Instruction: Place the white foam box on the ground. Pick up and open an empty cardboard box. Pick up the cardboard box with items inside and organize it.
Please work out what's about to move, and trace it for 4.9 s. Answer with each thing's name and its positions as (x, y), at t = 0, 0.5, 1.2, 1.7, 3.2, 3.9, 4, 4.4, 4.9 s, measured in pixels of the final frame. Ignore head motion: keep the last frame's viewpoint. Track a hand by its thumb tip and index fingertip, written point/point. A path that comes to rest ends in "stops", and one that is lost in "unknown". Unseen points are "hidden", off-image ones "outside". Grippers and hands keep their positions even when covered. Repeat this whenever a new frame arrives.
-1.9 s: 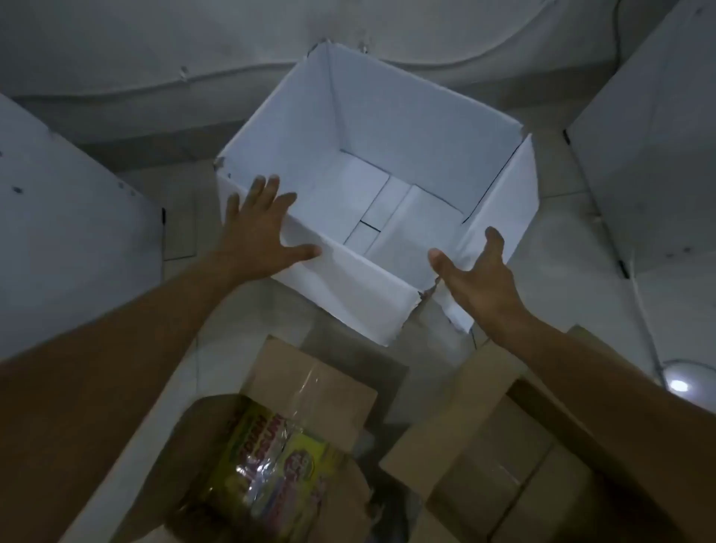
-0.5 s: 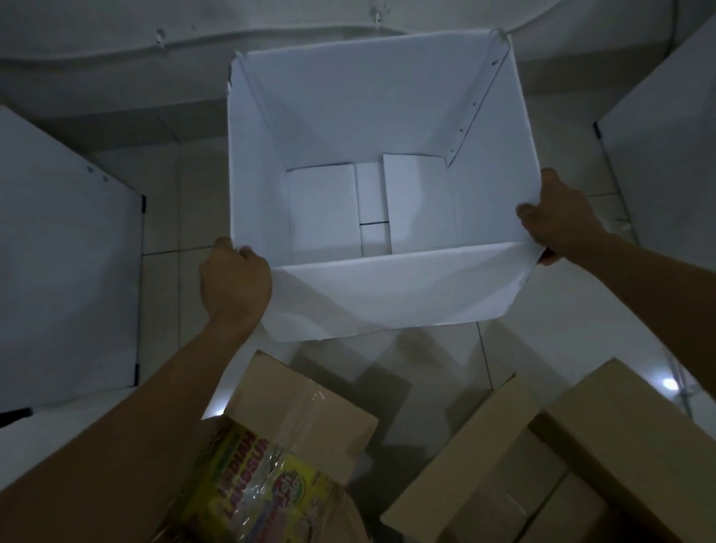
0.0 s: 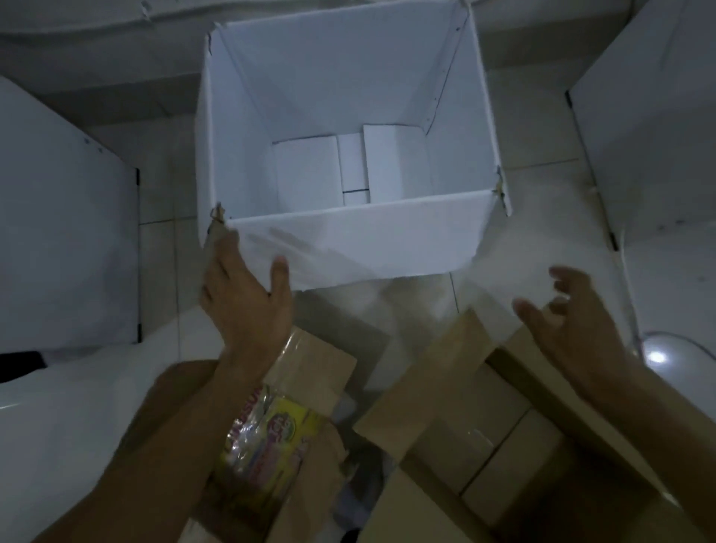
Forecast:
empty brown cardboard box: (509, 453) (521, 481) (519, 460) (527, 447) (531, 439) stops
small cardboard box with yellow printed interior: (263, 448) (263, 448) (263, 448) (263, 448) (263, 448) (263, 448) (263, 448) (238, 444) (227, 464)
left hand: (280, 256)/(233, 233) (436, 456)/(393, 418) (431, 469)/(411, 466) outside outside outside outside (195, 541)/outside outside
right hand: (515, 301)/(550, 267) outside outside outside outside (305, 517)/(310, 481) (294, 477)/(298, 440) (296, 399)/(301, 346) (288, 406)/(291, 394)

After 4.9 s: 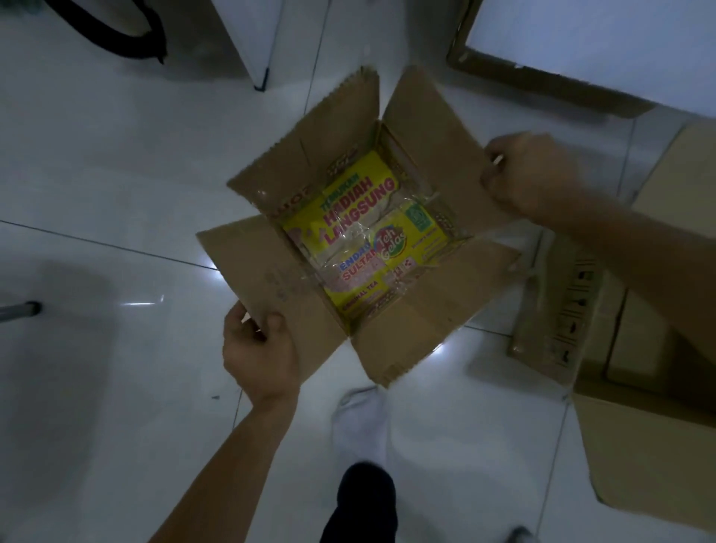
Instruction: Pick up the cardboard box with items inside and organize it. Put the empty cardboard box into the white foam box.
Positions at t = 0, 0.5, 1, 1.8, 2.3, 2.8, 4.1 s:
empty brown cardboard box: (649, 330) (649, 330) (649, 330) (649, 330) (649, 330) (678, 331) hidden
small cardboard box with yellow printed interior: (364, 226) (369, 253) (369, 256) (363, 253) stops
left hand: (267, 315)/(250, 302) (248, 256)/(258, 231) (243, 247)/(249, 218) (368, 343)/(338, 298) (640, 335)/(575, 325) (651, 330)/(661, 354) unknown
right hand: (488, 168)/(483, 165) (491, 291)/(479, 295) (484, 311)/(472, 308) (566, 335)/(584, 288) outside outside unknown

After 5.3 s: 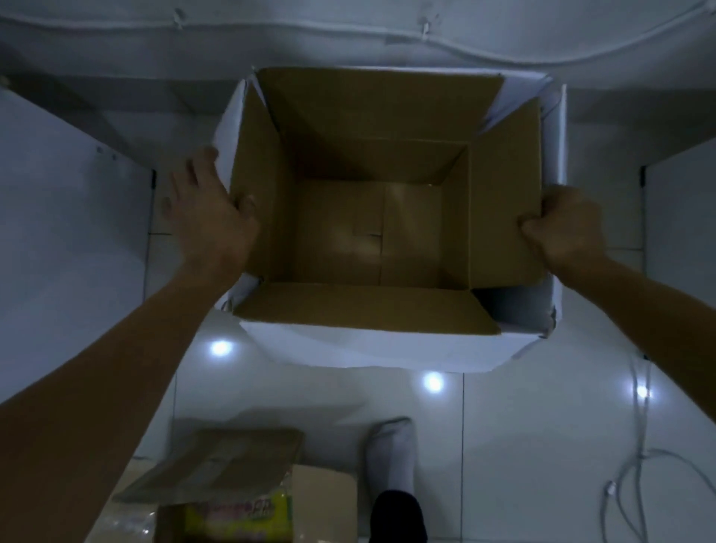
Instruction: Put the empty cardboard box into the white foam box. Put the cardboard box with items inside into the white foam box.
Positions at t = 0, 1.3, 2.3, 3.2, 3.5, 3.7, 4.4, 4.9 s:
empty brown cardboard box: (378, 213) (388, 263) stops
small cardboard box with yellow printed interior: (229, 509) (229, 509) (234, 511) outside outside outside (375, 229) (377, 213)
left hand: (250, 194)/(219, 160) outside outside outside outside outside (75, 273)/(102, 338) (258, 216)/(261, 241)
right hand: (529, 211)/(530, 204) outside outside outside outside outside (651, 252)/(650, 322) (501, 228)/(497, 238)

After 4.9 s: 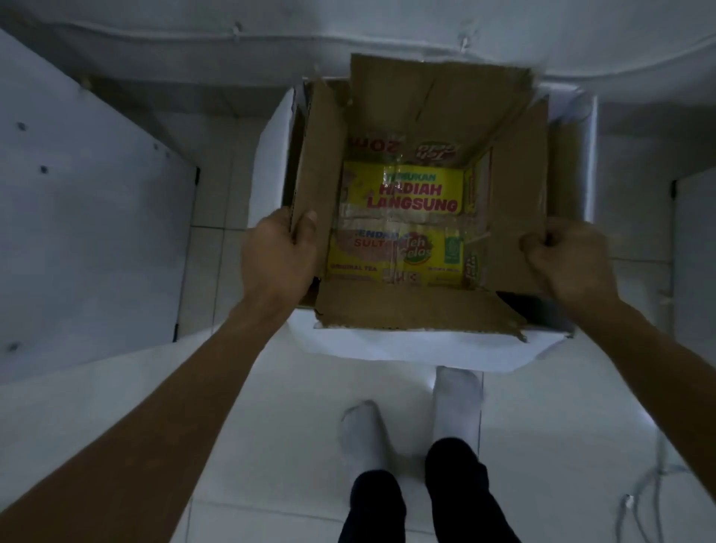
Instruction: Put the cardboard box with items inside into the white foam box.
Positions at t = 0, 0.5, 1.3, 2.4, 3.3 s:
large white box: (425, 230) (425, 230) (425, 230) (426, 227) (620, 265)
empty brown cardboard box: (431, 207) (431, 207) (431, 207) (517, 217) outside
small cardboard box with yellow printed interior: (412, 213) (413, 218) (403, 207) (473, 234) (670, 291)
left hand: (308, 210)/(309, 233) (389, 279)/(339, 231) (418, 261)/(378, 217) (351, 247)/(336, 244) (542, 296)/(527, 298)
right hand: (532, 230)/(526, 240) (466, 278)/(461, 261) (415, 171)/(414, 141) (596, 288)/(589, 282) outside

